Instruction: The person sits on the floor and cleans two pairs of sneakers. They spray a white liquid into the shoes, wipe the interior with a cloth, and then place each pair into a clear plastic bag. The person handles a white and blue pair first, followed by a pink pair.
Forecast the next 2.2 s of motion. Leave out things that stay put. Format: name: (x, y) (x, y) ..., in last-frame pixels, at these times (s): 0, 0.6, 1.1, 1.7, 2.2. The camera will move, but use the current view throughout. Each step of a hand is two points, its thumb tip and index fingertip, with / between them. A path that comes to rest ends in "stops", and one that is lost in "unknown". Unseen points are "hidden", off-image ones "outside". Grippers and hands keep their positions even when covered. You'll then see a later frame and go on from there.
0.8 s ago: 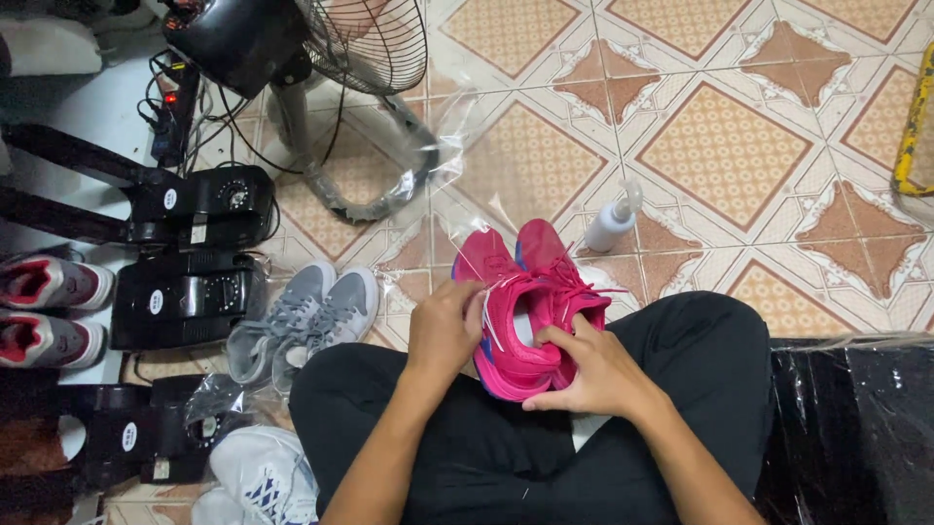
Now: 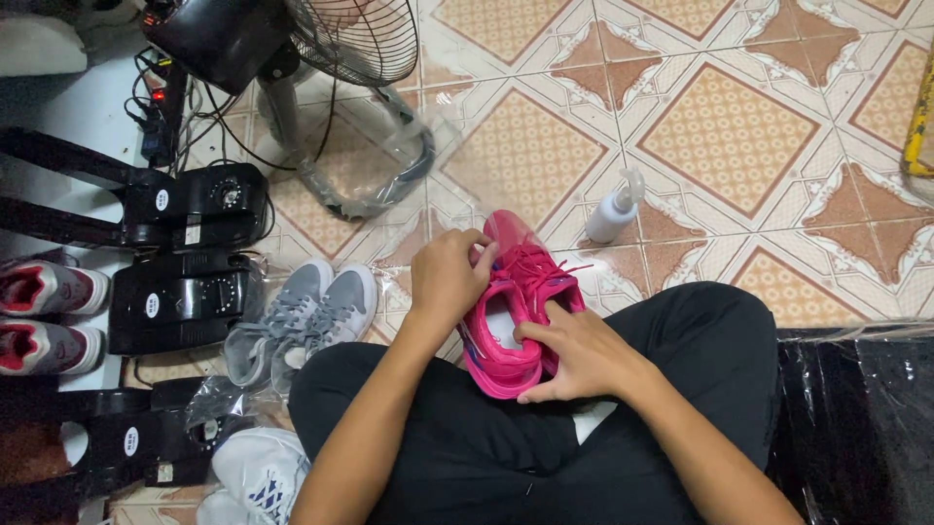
pair of pink sneakers: (520, 303) (499, 295) (510, 275) (497, 271) (507, 280)
clear plastic bag: (460, 197) (443, 204) (461, 189) (436, 197) (459, 225)
left hand: (493, 249)/(486, 249) (503, 270)/(497, 270) (520, 291)/(513, 291) (517, 287)/(536, 279) (457, 305)/(468, 286)
right hand: (529, 403)/(521, 342) (523, 394)/(509, 336) (516, 372)/(520, 324) (512, 374)/(513, 324) (521, 372)/(522, 317)

